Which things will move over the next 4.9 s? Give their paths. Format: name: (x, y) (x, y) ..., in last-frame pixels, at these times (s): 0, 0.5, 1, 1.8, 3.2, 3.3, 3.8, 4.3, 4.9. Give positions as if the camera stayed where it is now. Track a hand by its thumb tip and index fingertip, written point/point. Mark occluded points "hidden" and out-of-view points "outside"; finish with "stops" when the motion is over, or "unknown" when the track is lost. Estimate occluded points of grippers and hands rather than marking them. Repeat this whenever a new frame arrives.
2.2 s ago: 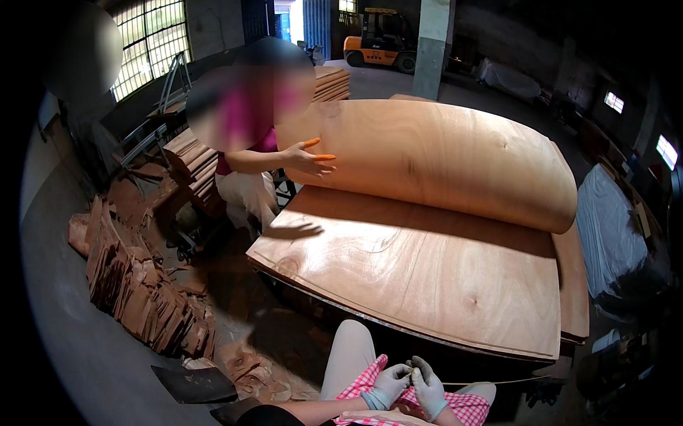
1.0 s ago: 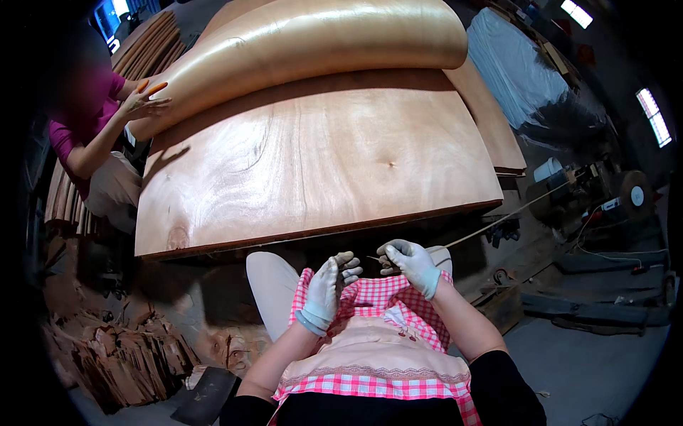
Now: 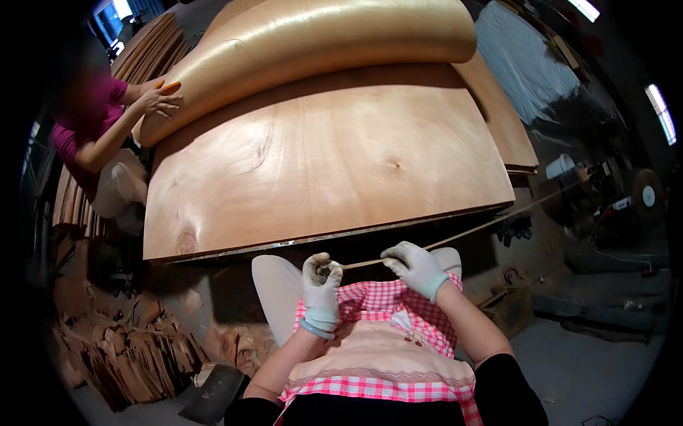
thin brown paper tape: (368, 263) (369, 256) (301, 246) (253, 250) (451, 212) (429, 220) (439, 219) (519, 216) (487, 233)
left hand: (339, 268)/(327, 257) (331, 266)/(317, 256) (214, 259)/(199, 253) (157, 257)/(147, 251) (362, 225)/(337, 189) (358, 226)/(335, 190) (352, 229)/(330, 192) (352, 217)/(341, 199) (297, 236)/(296, 238)
right hand: (387, 262)/(385, 256) (401, 247)/(403, 245) (443, 224)/(446, 221) (390, 227)/(396, 228) (411, 220)/(413, 219) (448, 216)/(447, 215) (507, 207)/(508, 207) (461, 230)/(461, 232) (403, 258)/(405, 260)

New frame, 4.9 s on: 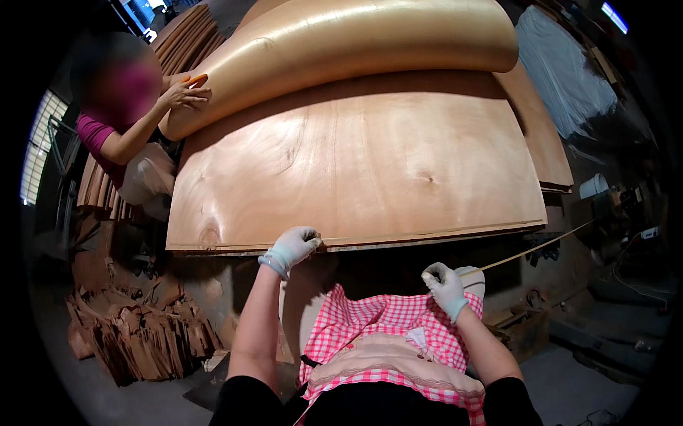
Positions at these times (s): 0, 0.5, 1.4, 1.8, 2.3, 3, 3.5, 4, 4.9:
thin brown paper tape: (512, 258) (512, 257) (512, 265) (515, 264) (510, 259) (491, 275) (492, 277) (497, 277) (457, 266)
left hand: (319, 242)/(318, 244) (321, 231)/(317, 238) (317, 217)/(293, 192) (310, 206)/(284, 194) (229, 232)/(210, 230) (184, 255)/(180, 255) (368, 313)/(356, 288) (383, 297)/(369, 266) (351, 279)/(353, 276)
right hand: (423, 275)/(425, 276) (421, 274)/(424, 276) (425, 284)/(426, 285) (435, 275)/(436, 276) (442, 263)/(444, 265) (410, 291)/(414, 290) (365, 306)/(365, 295) (392, 290)/(376, 285) (421, 279)/(417, 260)

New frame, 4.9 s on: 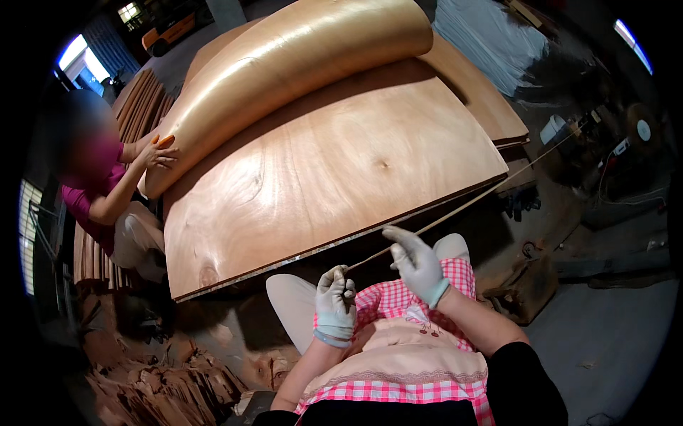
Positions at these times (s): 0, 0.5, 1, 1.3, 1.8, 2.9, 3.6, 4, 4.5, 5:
thin brown paper tape: (427, 228) (373, 248) (315, 251) (278, 259) (270, 270) (341, 247) (428, 206) (437, 202) stops
left hand: (337, 271)/(337, 268) (343, 267)/(341, 263) (244, 274)/(235, 272) (187, 288)/(187, 289) (178, 293)/(178, 297) (180, 271)/(160, 276) (369, 225)/(345, 192) (365, 227)/(342, 200) stops
right hand: (395, 247)/(387, 232) (393, 235)/(391, 228) (416, 210)/(418, 209) (426, 200)/(428, 201) (404, 213)/(410, 213) (403, 219)/(414, 215) (458, 193)/(455, 192) (501, 178)/(497, 175) (503, 177)/(500, 175) (498, 180)/(498, 178)

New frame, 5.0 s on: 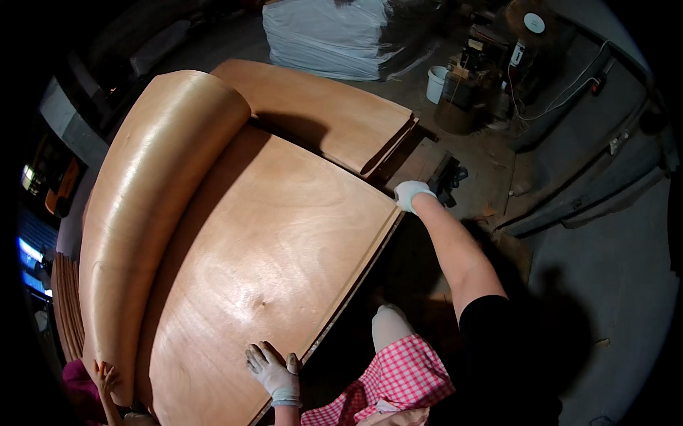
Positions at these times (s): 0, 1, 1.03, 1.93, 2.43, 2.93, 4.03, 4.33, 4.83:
thin brown paper tape: (344, 290) (345, 380) (342, 380) (285, 414) (263, 407) outside (296, 359) (306, 339) (343, 299)
left hand: (292, 356)/(259, 345) (311, 425)/(302, 421) outside/(302, 422) outside outside outside (250, 395)/(222, 394) (283, 369)/(244, 363) (281, 378)/(243, 370)
right hand: (400, 205)/(401, 200) outside/(303, 424) outside/(297, 423) (313, 393)/(312, 385) (348, 299)/(352, 293) (305, 360)/(313, 353) (307, 342)/(318, 327) (318, 324)/(322, 315) (400, 208)/(401, 200)

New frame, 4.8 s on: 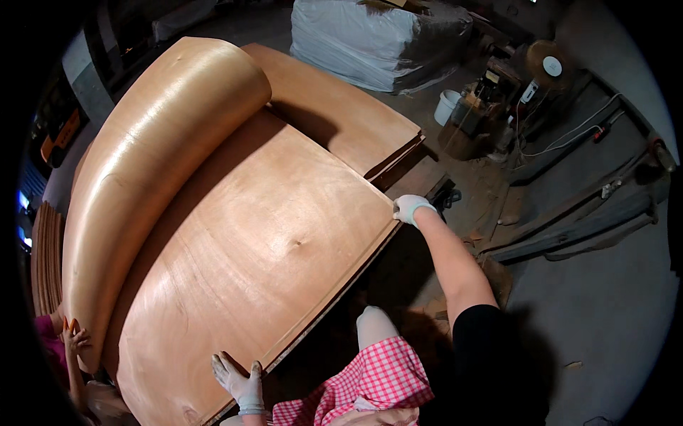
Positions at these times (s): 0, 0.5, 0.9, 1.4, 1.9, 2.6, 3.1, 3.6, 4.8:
thin brown paper tape: (331, 295) (404, 229) (340, 358) (339, 368) (276, 402) (266, 404) (235, 391) (210, 416) (276, 350)
left hand: (256, 367)/(218, 353) (273, 370)/(253, 365) (295, 415)/(285, 410) (287, 408)/(287, 404) (261, 409)/(263, 408) (242, 416)/(238, 414) (187, 425)/outside outside (240, 367)/(208, 357)
right hand: (397, 216)/(398, 209) (349, 292)/(354, 285) (286, 425)/(285, 417) (278, 414)/(269, 396) (289, 400)/(289, 393) (298, 393)/(300, 385) (324, 311)/(325, 305) (283, 350)/(294, 342) (288, 337)/(298, 322)

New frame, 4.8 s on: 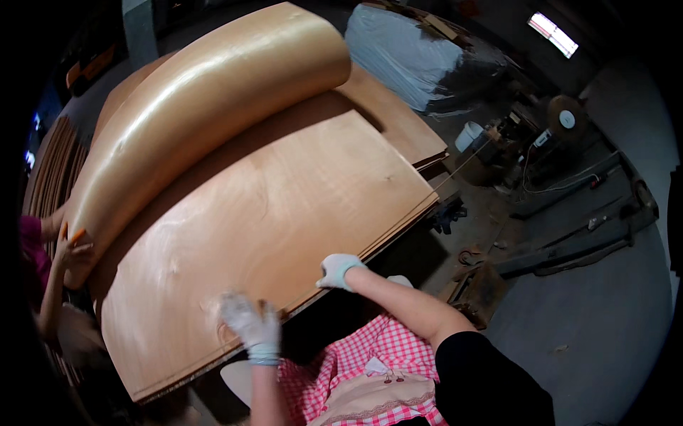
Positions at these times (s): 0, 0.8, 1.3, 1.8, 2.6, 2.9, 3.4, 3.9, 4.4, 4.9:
thin brown paper tape: (304, 297) (367, 251) (457, 194) (390, 278) (305, 341) (289, 335) (245, 372) (245, 366) (259, 347) (280, 325)
left hand: (260, 311)/(228, 295) (287, 307)/(254, 284) (292, 303)/(260, 286) (325, 344)/(310, 337) (285, 349)/(285, 349) (232, 364)/(228, 367) (156, 417)/(159, 419) (157, 414)/(158, 416) (163, 414)/(159, 412) (158, 411)/(162, 409)
right hand: (319, 285)/(329, 276) (424, 204)/(423, 203) (427, 206)/(430, 206) (318, 348)/(315, 347) (318, 339)/(318, 331) (348, 308)/(347, 302) (364, 292)/(357, 287) (355, 294)/(351, 289) (348, 291)/(340, 276) (348, 285)/(344, 281)

